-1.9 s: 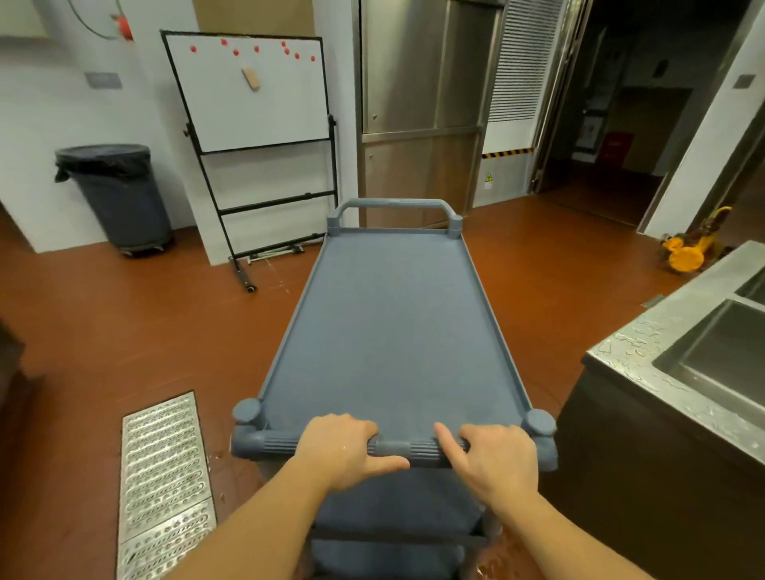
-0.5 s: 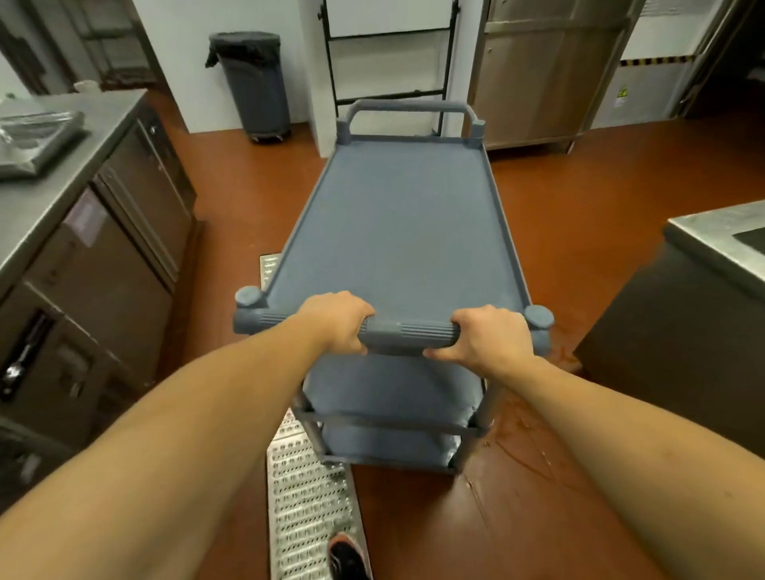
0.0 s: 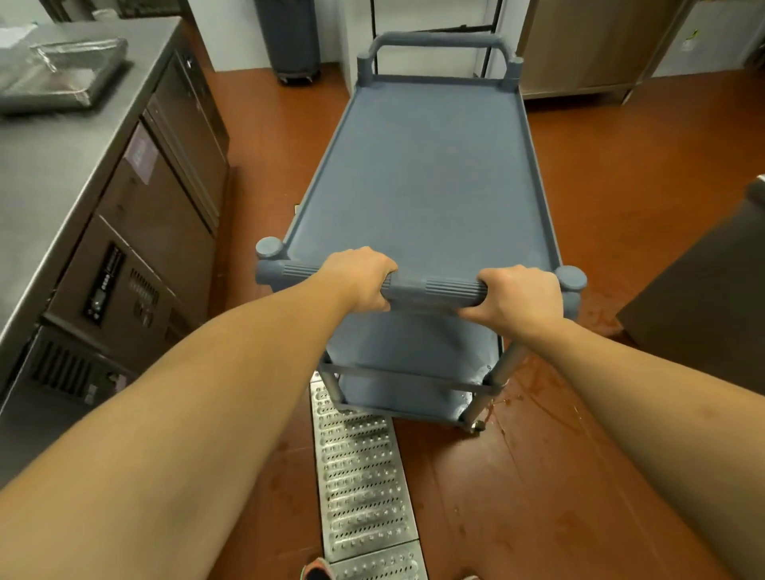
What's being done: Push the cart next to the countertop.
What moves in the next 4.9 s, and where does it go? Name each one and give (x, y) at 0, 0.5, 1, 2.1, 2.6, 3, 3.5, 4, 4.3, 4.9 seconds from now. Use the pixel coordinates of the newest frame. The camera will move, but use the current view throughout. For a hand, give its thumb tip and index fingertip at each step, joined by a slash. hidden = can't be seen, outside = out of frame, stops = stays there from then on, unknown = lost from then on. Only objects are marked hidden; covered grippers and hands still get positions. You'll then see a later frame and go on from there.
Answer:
gray plastic utility cart: (428, 203) (352, 193) (284, 183) (135, 182) (136, 175) (144, 154) (164, 112) (168, 82) (163, 67) (161, 51)
left hand: (390, 302)/(386, 285) (314, 292)/(316, 281) (267, 287)/(267, 275) (133, 281)/(128, 265) (138, 268)/(130, 254) (154, 240)/(146, 229) (168, 187)/(162, 180) (176, 149)/(171, 144) (175, 128)/(170, 121) (151, 96)/(150, 99)
right hand: (454, 306)/(498, 301) (386, 302)/(421, 292) (344, 284)/(372, 268) (182, 275)/(208, 264) (192, 266)/(218, 254) (205, 237)/(230, 222) (216, 180)/(237, 171) (220, 145)/(237, 135) (212, 123)/(222, 117) (218, 105)/(220, 97)

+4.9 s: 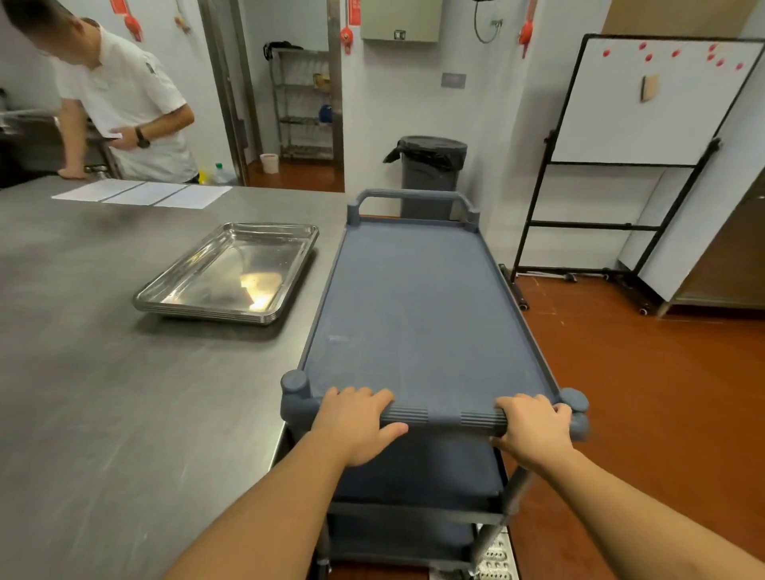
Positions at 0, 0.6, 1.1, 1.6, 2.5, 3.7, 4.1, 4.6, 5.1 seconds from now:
gray plastic utility cart: (424, 335) (428, 290) (430, 276) (435, 280) (437, 310) (493, 351) (533, 353) (513, 351) (485, 344)
left hand: (405, 421)/(387, 401) (409, 356)/(397, 342) (410, 337)/(400, 323) (415, 347)/(407, 335) (425, 391)/(414, 372) (426, 441)/(422, 414) (500, 447)/(506, 430) (486, 456)/(491, 442) (439, 448)/(446, 432)
right hand: (490, 429)/(503, 423) (478, 364)/(484, 358) (469, 352)/(479, 335) (464, 348)/(472, 344) (482, 393)/(483, 368) (546, 475)/(561, 456) (646, 470)/(662, 460) (628, 458)/(639, 450) (538, 455)/(543, 425)

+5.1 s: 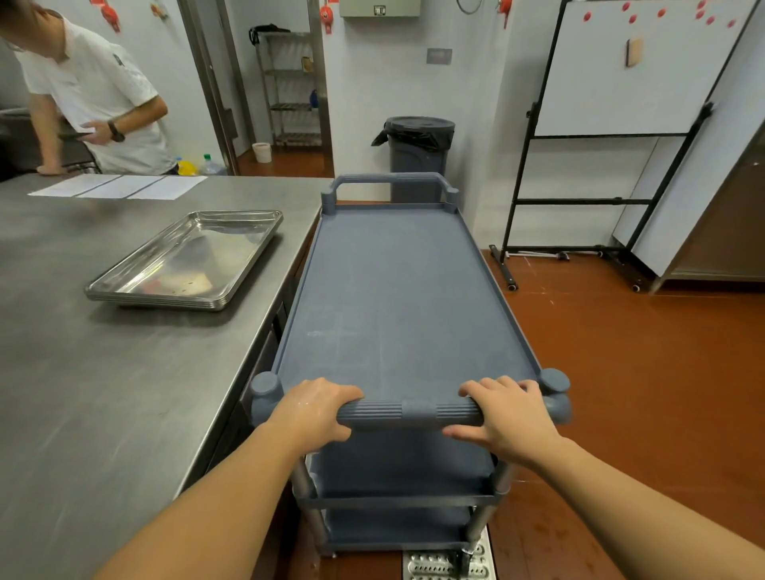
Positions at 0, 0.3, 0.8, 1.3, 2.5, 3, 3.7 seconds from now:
gray plastic utility cart: (400, 318) (387, 313) (369, 302) (357, 291) (355, 281) (355, 282) (354, 288)
left hand: (349, 422)/(359, 406) (335, 412)/(348, 396) (313, 388)/(319, 378) (323, 376)/(309, 358) (338, 351)/(341, 338) (334, 349)/(338, 331) (306, 356)/(315, 344)
right hand: (441, 426)/(459, 397) (424, 417)/(442, 392) (391, 399)/(412, 377) (375, 380)/(394, 358) (398, 357)/(396, 342) (395, 362)/(397, 335) (408, 361)/(404, 360)

